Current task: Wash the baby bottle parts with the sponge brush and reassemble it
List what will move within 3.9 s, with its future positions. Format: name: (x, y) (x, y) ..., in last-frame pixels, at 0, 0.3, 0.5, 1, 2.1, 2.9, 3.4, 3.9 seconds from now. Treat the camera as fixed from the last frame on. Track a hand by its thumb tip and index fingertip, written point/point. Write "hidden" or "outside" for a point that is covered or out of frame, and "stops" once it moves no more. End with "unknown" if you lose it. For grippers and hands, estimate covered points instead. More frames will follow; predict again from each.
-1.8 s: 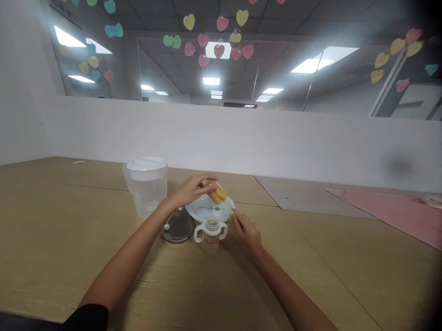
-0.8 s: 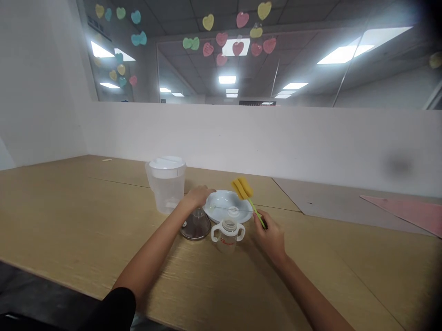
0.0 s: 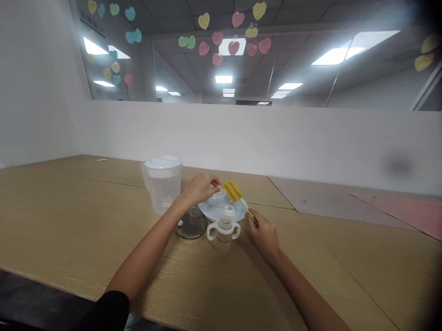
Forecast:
yellow sponge brush with green handle: (240, 200) (231, 204) (234, 201) (233, 202) (244, 199) (233, 204) (238, 202) (237, 202)
clear silicone nipple: (219, 188) (212, 192) (206, 202) (193, 226) stops
white screw collar ring: (229, 211) (229, 211) (229, 211) (229, 211) hidden (218, 186) (190, 216) (192, 228)
left hand: (219, 188)/(220, 186) (212, 186)/(209, 186) (200, 188)/(202, 187) (192, 219)/(198, 214) (224, 212)/(220, 212) (223, 179)/(212, 180) (201, 219)/(193, 211) (200, 217)/(195, 209)

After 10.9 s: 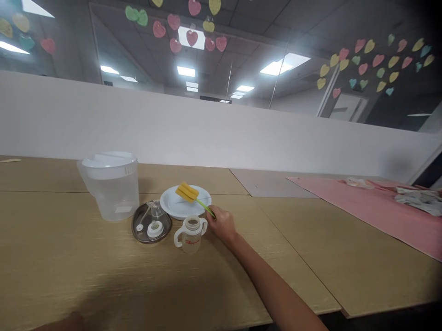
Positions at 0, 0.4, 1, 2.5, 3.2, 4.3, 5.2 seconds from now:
yellow sponge brush with green handle: (195, 200) (204, 192) (210, 188) (197, 192) (201, 200) (224, 188) (213, 201)
baby bottle with white handles: (191, 234) (191, 234) (190, 221) (172, 174) (185, 187) (166, 177) (191, 231)
right hand: (209, 211)/(207, 210) (213, 206)/(211, 205) (216, 202)/(213, 203) (213, 208)/(206, 200) (212, 209)/(205, 201) (229, 201)/(227, 195) (218, 207)/(214, 197)

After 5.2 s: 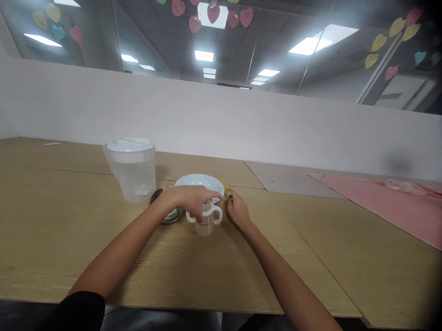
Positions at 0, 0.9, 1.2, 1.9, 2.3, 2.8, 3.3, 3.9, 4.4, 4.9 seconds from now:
bottle straw with white weight: (160, 201) (160, 201) (159, 199) (158, 195) (185, 185) (196, 183) (199, 184) (199, 183) (204, 185) (207, 187)
thin wire straw brush: (202, 189) (202, 189) (202, 189) (219, 192) (215, 192) (204, 195) (203, 198) (208, 197) (213, 197) (212, 197)
left hand: (204, 222)/(224, 198) (168, 188)/(168, 188) unknown
right hand: (231, 199)/(227, 189) (222, 194)/(220, 186) (220, 194)/(221, 186) (230, 188)/(232, 186) (227, 188)/(227, 188) (206, 233)/(204, 237) (204, 234)/(201, 236) (211, 226)/(203, 223) (222, 215)/(215, 204) (219, 209)/(211, 201)

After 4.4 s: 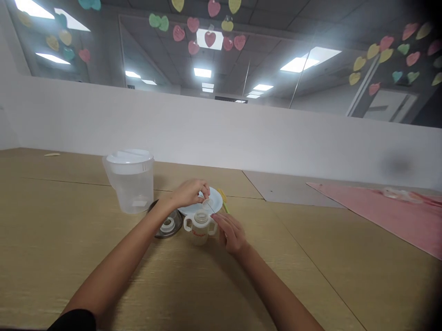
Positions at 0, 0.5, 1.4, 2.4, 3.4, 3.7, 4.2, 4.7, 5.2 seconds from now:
bottle straw with white weight: (202, 196) (205, 198) (207, 202) (210, 203) (208, 204) (206, 206) (203, 199) (199, 197) (197, 196)
right hand: (219, 227)/(213, 215) (216, 221)/(208, 213) (215, 218)/(206, 211) (220, 209)/(216, 207) (217, 209)/(214, 207) (218, 210)/(214, 211) (220, 214)/(216, 214) (221, 215)/(217, 216) (225, 215)/(223, 217)

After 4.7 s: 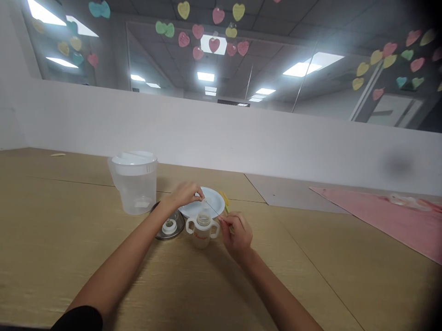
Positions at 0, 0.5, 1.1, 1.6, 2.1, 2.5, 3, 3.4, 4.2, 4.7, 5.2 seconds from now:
clear silicone nipple: (169, 223) (169, 223) (169, 223) (169, 223) (169, 223) (169, 223) (169, 223) (169, 223) (176, 198) (215, 219) (217, 220)
white screw collar ring: (169, 227) (169, 227) (169, 227) (169, 227) (169, 227) (169, 227) (169, 227) (169, 227) (177, 204) (217, 224) (219, 224)
bottle straw with white weight: (201, 200) (199, 198) (195, 197) (193, 201) (196, 203) (207, 186) (207, 219) (205, 231) stops
thin wire straw brush: (213, 209) (213, 207) (213, 206) (226, 205) (215, 206) (213, 207) (217, 207) (209, 205) (209, 205) hidden hidden
left hand: (201, 198)/(204, 199) (200, 198)/(203, 198) (197, 196)/(199, 196) (188, 196)/(193, 198) (200, 199)/(201, 202) (208, 187)/(209, 189) (207, 212)/(210, 216) (180, 207)/(182, 208) (174, 199)/(181, 197) (217, 219)/(224, 217) (215, 220)/(213, 213)
right hand: (223, 218)/(220, 219) (228, 219)/(226, 220) (232, 219)/(231, 222) (241, 207)/(240, 206) (228, 207)/(226, 209) (227, 210)/(224, 209) (227, 209)/(224, 210) (227, 209)/(224, 210) (231, 206)/(227, 203) (208, 231)/(213, 210) (211, 231)/(219, 213)

